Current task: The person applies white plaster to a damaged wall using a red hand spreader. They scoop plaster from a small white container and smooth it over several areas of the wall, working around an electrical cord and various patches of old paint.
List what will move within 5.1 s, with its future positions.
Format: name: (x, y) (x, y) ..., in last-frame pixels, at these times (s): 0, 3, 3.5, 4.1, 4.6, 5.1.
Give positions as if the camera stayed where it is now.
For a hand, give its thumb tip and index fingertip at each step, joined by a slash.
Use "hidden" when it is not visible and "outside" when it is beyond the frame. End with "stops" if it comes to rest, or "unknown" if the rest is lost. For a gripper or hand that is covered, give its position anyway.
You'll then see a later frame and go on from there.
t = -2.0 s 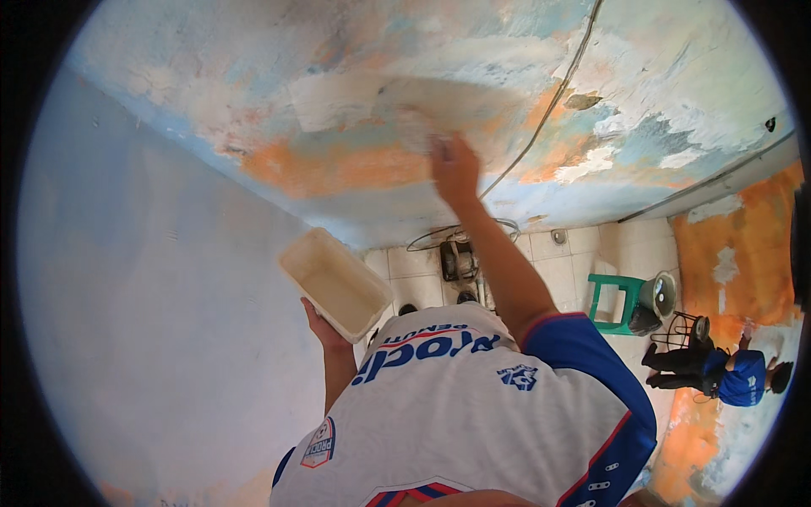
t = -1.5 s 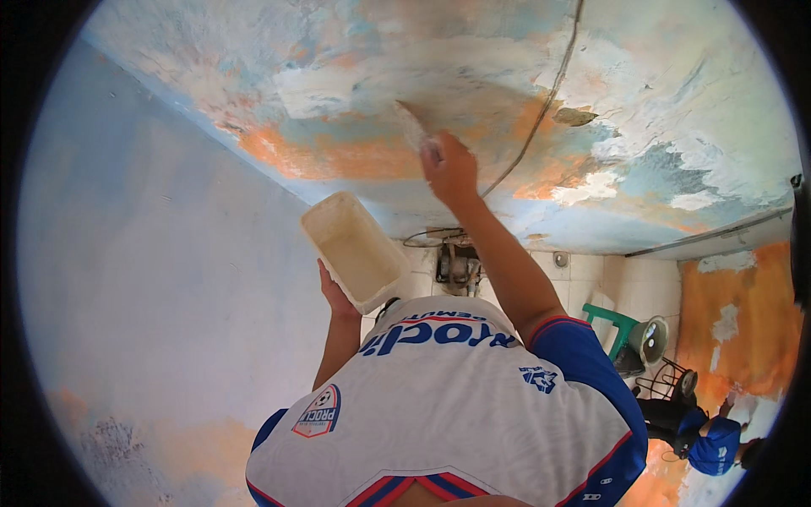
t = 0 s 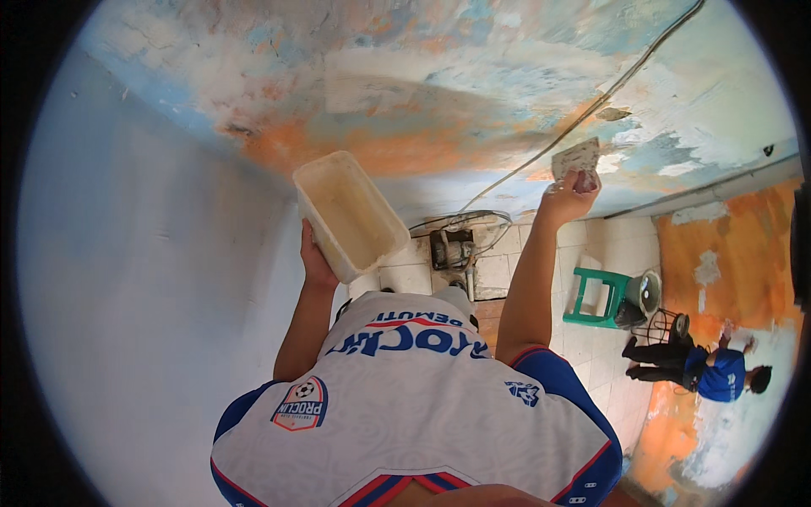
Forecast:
white rectangular plastic container: (350, 215) hidden hidden (300, 250) (305, 263) (382, 267)
red hand spreader: (577, 162) (535, 112) (425, 130) (386, 142) (457, 145) (575, 148)
right hand: (567, 163)/(576, 160) (541, 118)/(546, 120) (441, 126)/(437, 120) (408, 128)/(411, 127) (456, 139)/(460, 139) (577, 159)/(578, 164)

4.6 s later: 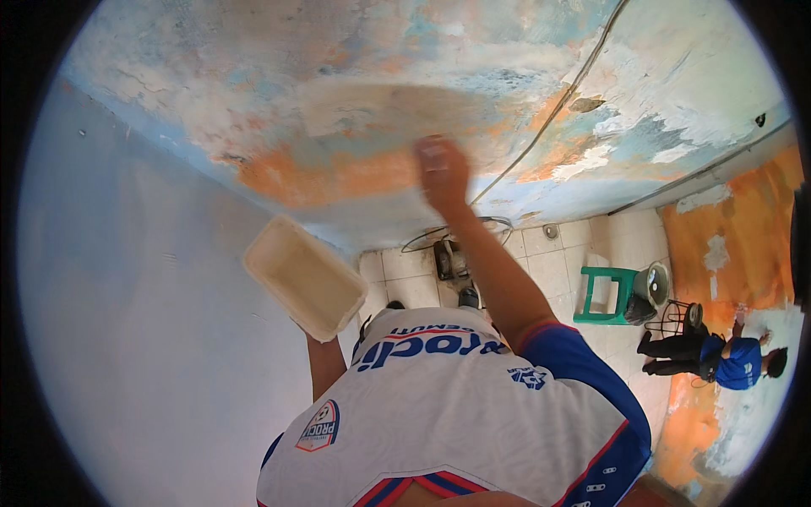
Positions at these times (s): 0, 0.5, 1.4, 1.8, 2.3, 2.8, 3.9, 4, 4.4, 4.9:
white rectangular plastic container: (304, 278) (376, 277) (463, 253) (436, 269) (437, 257) (434, 252) (470, 214) (473, 215) (459, 218) (452, 218)
red hand spreader: (432, 153) (551, 142) (556, 247) (504, 277) (493, 259) (496, 240) (491, 205) (484, 207) (481, 221) (473, 210)
left hand: (293, 288)/(308, 267) (355, 293)/(368, 268) (408, 248)/(424, 223) (402, 264)/(417, 236) (405, 251)/(420, 223) (401, 247)/(416, 218) (430, 240)/(423, 191) (435, 238)/(427, 192) (418, 225)/(428, 188) (404, 212)/(422, 181)
right hand: (430, 147)/(435, 148) (555, 152)/(557, 158) (567, 259)/(561, 239) (532, 278)/(516, 269) (517, 270)/(500, 254) (521, 254)/(503, 237) (503, 221)/(485, 197) (501, 227)/(481, 200) (502, 231)/(479, 212) (490, 232)/(469, 204)

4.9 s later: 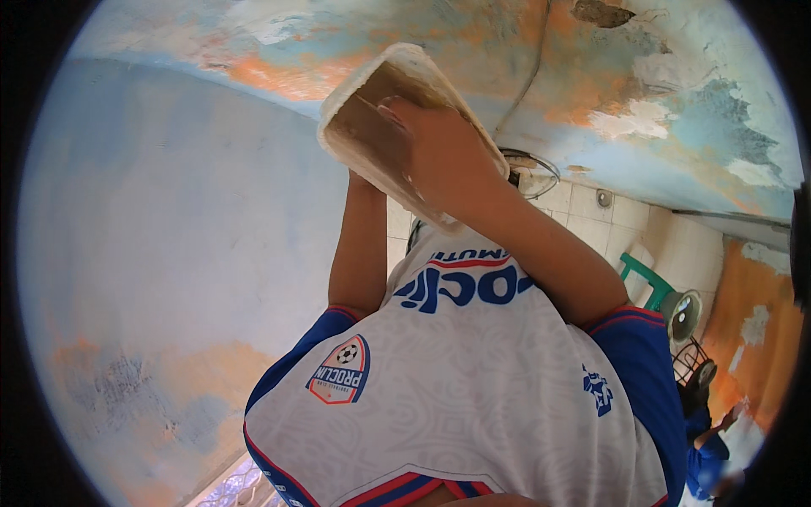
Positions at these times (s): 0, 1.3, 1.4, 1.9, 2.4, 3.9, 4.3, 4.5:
white rectangular plastic container: (405, 129) hidden hidden hidden (328, 117) (403, 156) (387, 159) (390, 166)
red hand spreader: (384, 119) (270, 133) (268, 138) (270, 159) (347, 121) hidden hidden hidden
right hand: (403, 149)/(384, 112) (269, 140)/(277, 131) (265, 145)/(276, 134) (272, 153)/(283, 140) (357, 114)/(368, 96) unknown

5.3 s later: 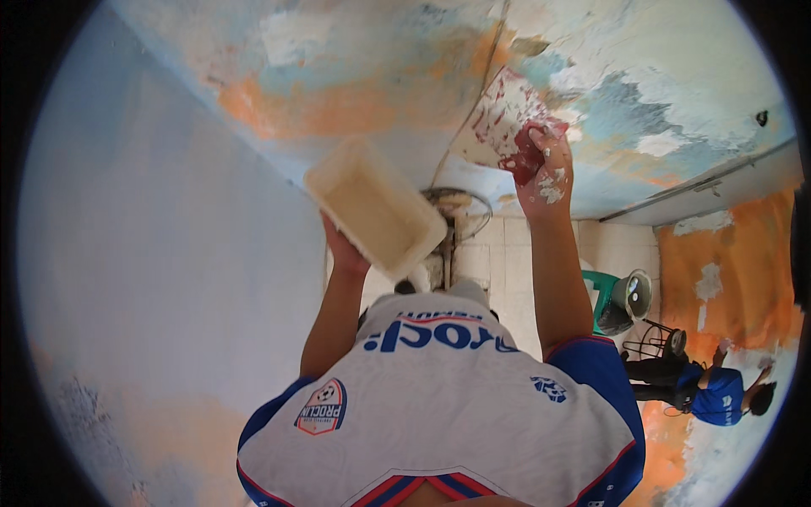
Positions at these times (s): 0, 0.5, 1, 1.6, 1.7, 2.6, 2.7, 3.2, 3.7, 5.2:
white rectangular plastic container: (375, 209) (427, 213) (482, 219) (460, 281) (464, 283) (606, 327) (612, 323) (622, 307) (615, 324) (621, 305)
red hand spreader: (507, 124) (555, 228) (571, 305) (534, 346) (540, 339) (672, 341) (675, 332) (664, 303) (619, 312) (625, 293)
small light-blue plastic bottle: hidden hidden hidden hidden hidden (634, 284) (634, 284) (634, 284) (634, 284) (663, 282)
left hand: (318, 214)/(349, 187) (371, 217)/(402, 184) (432, 224)/(456, 192) (419, 281)/(441, 263) (424, 281)/(446, 264) (599, 312)/(610, 302) (607, 304)/(619, 297) (612, 281)/(619, 284) (602, 307)/(609, 304) (606, 288)/(612, 284)
right hand: (531, 132)/(522, 122) (569, 263)/(561, 241) (580, 332)/(583, 323) (549, 355)/(545, 350) (553, 353)/(550, 347) (678, 348)/(676, 336) (680, 341)/(678, 329) (669, 308)/(667, 296) (664, 290)/(658, 285) (661, 288)/(665, 275)

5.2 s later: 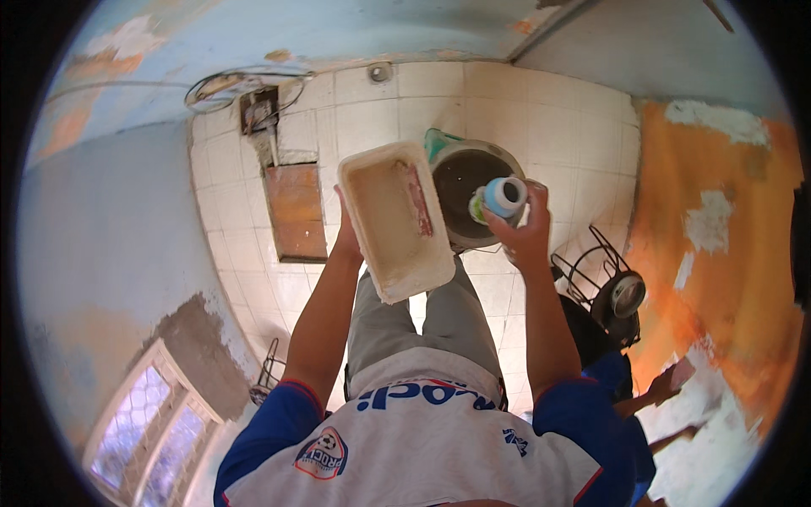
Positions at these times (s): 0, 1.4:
red hand spreader: (417, 198) (402, 176)
small light-blue plastic bottle: (498, 200) (412, 250)
left hand: (339, 187)/(381, 176) (326, 180)/(362, 157)
right hand: (486, 213)/(511, 181) (420, 275)/(401, 215)

